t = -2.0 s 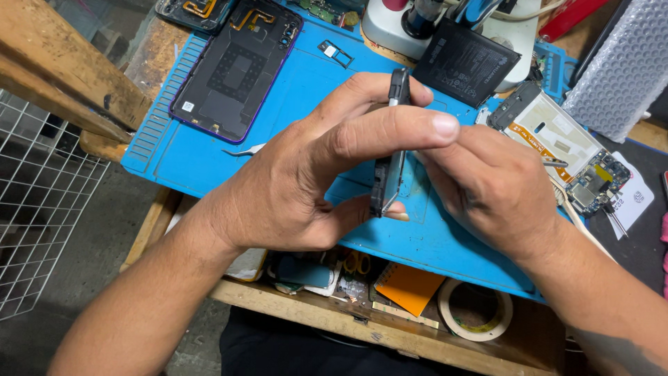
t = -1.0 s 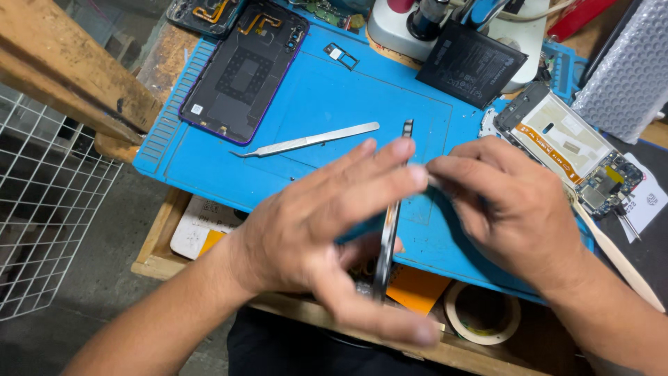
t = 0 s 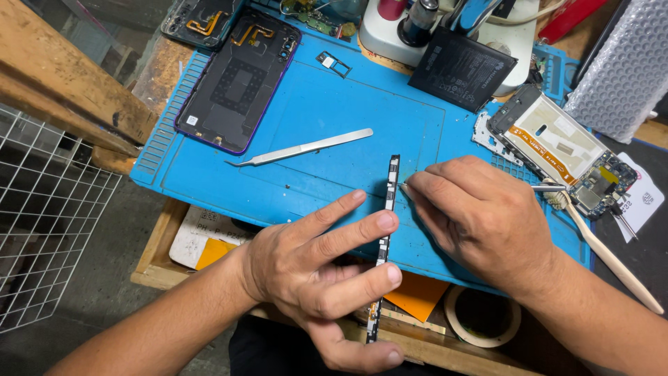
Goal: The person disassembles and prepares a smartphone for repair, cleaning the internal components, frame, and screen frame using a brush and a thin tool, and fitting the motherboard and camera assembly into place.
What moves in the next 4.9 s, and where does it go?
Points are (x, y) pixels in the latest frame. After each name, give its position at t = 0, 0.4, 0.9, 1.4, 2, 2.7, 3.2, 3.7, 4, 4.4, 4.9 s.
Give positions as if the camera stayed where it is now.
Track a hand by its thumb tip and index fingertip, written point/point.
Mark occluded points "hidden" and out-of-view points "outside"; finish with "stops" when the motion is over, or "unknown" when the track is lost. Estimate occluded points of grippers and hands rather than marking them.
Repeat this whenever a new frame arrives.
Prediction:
black smartphone frame: (383, 251) (385, 248) (381, 250) (386, 247) (398, 253) (290, 182) (284, 162) (281, 83) (292, 118) (386, 177) (418, 208)
thin metal craft knife: (543, 188) (542, 220) (537, 291) (532, 350) (529, 266) (557, 221) stops
cream toothbrush: (602, 249) (602, 249) (602, 249) (602, 249) (602, 249) (633, 238) outside outside outside (658, 264) (641, 249)
pink cloth: outside outside outside outside outside outside outside (298, 257) (433, 231) (610, 317) outside
left hand: (368, 270)/(398, 358) (373, 322)/(398, 364) (372, 340)/(403, 375) (382, 333)/(410, 375) (395, 293)/(386, 273) (295, 227)/(198, 111) (279, 216)/(231, 81) (263, 167)/(169, 32) (269, 169)/(192, 38) (368, 229)/(343, 95) (367, 250)/(379, 154)
right hand: (415, 200)/(414, 182) (424, 237)/(408, 209) (426, 309)/(402, 271) (415, 349)/(407, 312) (541, 252)/(558, 227) (636, 245)/(630, 242) (594, 259)/(603, 241) (297, 281)/(268, 262) (399, 234)/(394, 196) (603, 313)/(591, 281) (622, 276)/(626, 255)

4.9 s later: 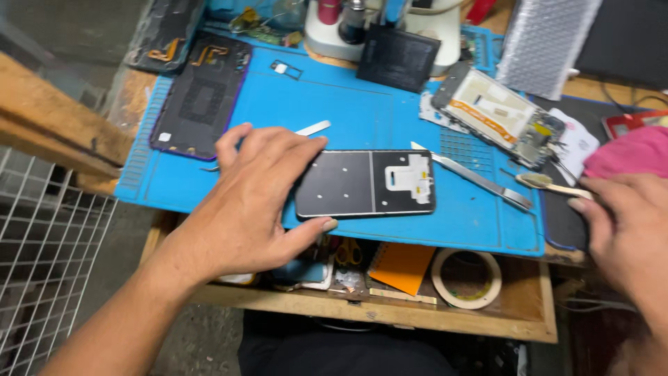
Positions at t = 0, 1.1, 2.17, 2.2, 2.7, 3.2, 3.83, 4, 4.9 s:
black smartphone frame: (364, 184) (385, 204) (371, 198) (372, 197) (372, 202) (366, 214) (362, 215) (359, 216) (357, 219)
cream toothbrush: (572, 191) (533, 227) (487, 207) (503, 191) (525, 184) (500, 240) (369, 181) (361, 181) (342, 161)
left hand: (327, 230)/(320, 141) (336, 253)/(321, 165) (382, 245)/(367, 170) (382, 244)/(367, 170) (378, 247)/(367, 171) (388, 264)/(402, 217) (380, 258)/(390, 223) (377, 257)/(387, 225) (377, 262)/(383, 229)
right hand: (570, 221)/(569, 201) (474, 225)/(482, 216) (526, 239)/(518, 213) (536, 226)/(528, 201) (544, 218)/(548, 202) (521, 269)/(517, 241) (412, 199)/(399, 178) (413, 200)/(398, 183) (384, 165)/(368, 151)

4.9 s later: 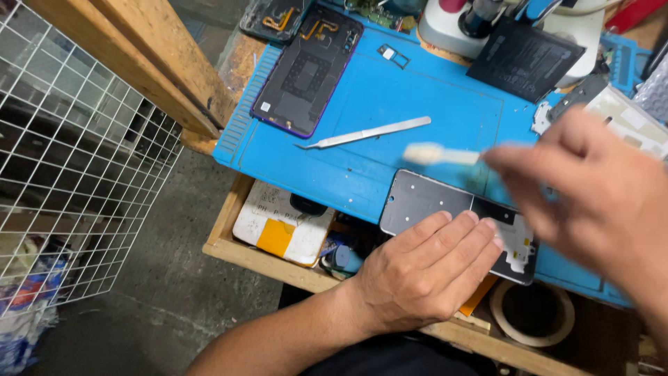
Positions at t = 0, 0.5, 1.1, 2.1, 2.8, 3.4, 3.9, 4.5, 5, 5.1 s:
black smartphone frame: (459, 221) (459, 216) (471, 218) (485, 217) (479, 210) (471, 179) (464, 151) (472, 175) (474, 170) (475, 165)
thin metal craft knife: (609, 184) (609, 184) (609, 184) (609, 184) (609, 184) (607, 164) (591, 138) (490, 149) (514, 152) (514, 151)
cream toothbrush: (472, 158) (591, 238) (558, 344) (578, 287) (647, 230) outside stops
left hand: (475, 272)/(489, 239) (476, 265)/(493, 234) (483, 259)/(508, 230) (463, 256)/(492, 167) (459, 247)/(477, 162) (523, 205)/(664, 109) (483, 232)/(492, 87) (484, 226)/(504, 86) (486, 220)/(514, 73) (489, 218)/(511, 69)
right hand: (499, 169)/(489, 151) (597, 263)/(583, 231) (609, 351)/(585, 317) (601, 318)/(607, 281) outside (597, 193)/(609, 162) (620, 176)/(596, 127) (498, 161)/(504, 151) (487, 162)/(494, 154) (487, 161)/(494, 152)

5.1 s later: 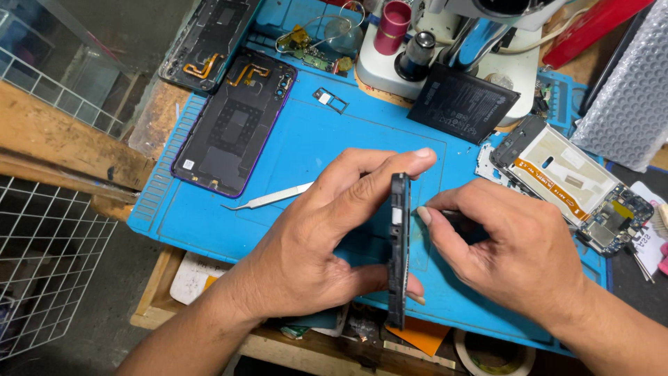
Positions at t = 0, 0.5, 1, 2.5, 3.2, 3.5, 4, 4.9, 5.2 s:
black smartphone frame: (400, 251) (409, 260) stops
thin metal craft knife: (451, 215) (448, 219) (443, 218) (543, 220) (545, 233) (549, 240) (544, 225) (541, 230) (545, 241)
left hand: (421, 301)/(425, 155) (409, 300)/(425, 171) (406, 298)/(421, 169) (408, 302)/(418, 172) (408, 299)/(416, 175) stops
right hand: (429, 220)/(436, 210) (429, 219)/(436, 210) (429, 220)/(433, 210) (424, 207)/(430, 187) (425, 247)/(425, 217) (426, 249)/(429, 222) (426, 221)/(431, 192) (428, 235)/(430, 209) (428, 254)/(426, 222)

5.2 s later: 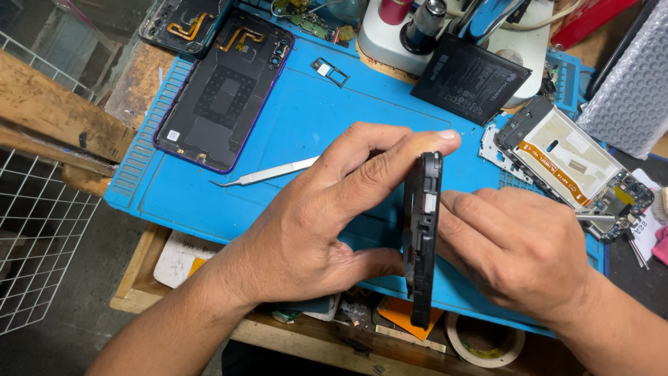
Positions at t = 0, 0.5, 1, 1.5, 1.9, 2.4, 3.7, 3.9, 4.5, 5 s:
black smartphone frame: (423, 237) (399, 209) (381, 181) (387, 186) (386, 190) (387, 193) (392, 200) (388, 201) (389, 199) (396, 269)
thin metal craft knife: (591, 217) (589, 218) (576, 194) (579, 196) (577, 202) (578, 208) (577, 207) (577, 206) (577, 218) (576, 220)
left hand: (413, 283)/(433, 146) (416, 262)/(421, 125) (418, 253)/(419, 112) (418, 253)/(417, 122) (416, 256)/(420, 121) (421, 255)/(425, 116) (421, 251)/(417, 119) (422, 247)/(416, 117) (420, 247)/(418, 118) (417, 271)/(437, 192)
right hand: (432, 237)/(431, 204) (433, 232)/(434, 210) (428, 212)/(429, 194) (429, 218)/(428, 197) (432, 215)/(430, 194) (429, 227)/(426, 203) (433, 215)/(432, 197) (431, 206)/(433, 185) (428, 228)/(424, 202) (427, 222)/(432, 195)

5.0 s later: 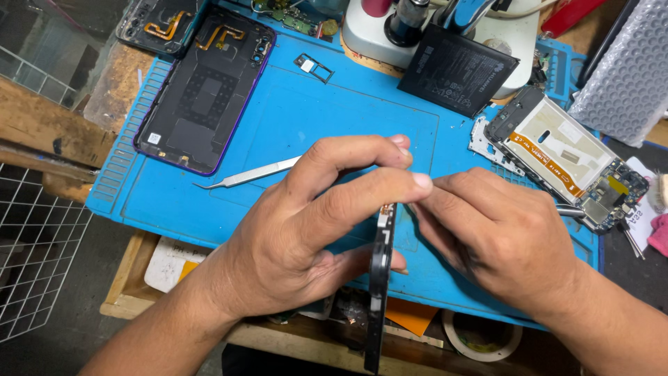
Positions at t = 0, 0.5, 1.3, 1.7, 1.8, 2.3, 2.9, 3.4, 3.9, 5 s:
black smartphone frame: (381, 266) (389, 275) (393, 268) (388, 268) (387, 267) (356, 277) (388, 281) (348, 322) (332, 313) (331, 308)
thin metal craft knife: (568, 211) (568, 213) (563, 210) (564, 213) (563, 215) (578, 196) (494, 202) stops
cream toothbrush: (663, 190) (663, 190) (663, 190) (663, 190) (663, 190) (663, 190) (657, 233) (455, 326) (461, 323) (593, 332)
left hand: (404, 268)/(419, 187) (399, 254)/(418, 192) (393, 280)/(428, 290) (394, 271)/(416, 293) (386, 270)/(414, 290) (406, 271)/(372, 216) (413, 327)/(362, 200) (375, 370)/(284, 324) (354, 356)/(271, 324) (349, 350)/(267, 302)
right hand: (418, 217)/(421, 190) (420, 226)/(418, 202) (418, 225)/(416, 196) (418, 216)/(419, 195) (417, 218)/(416, 194) (427, 215)/(432, 194) (644, 249)/(652, 255) (484, 375)/(466, 336) (469, 371)/(449, 313) (462, 331)/(441, 278)

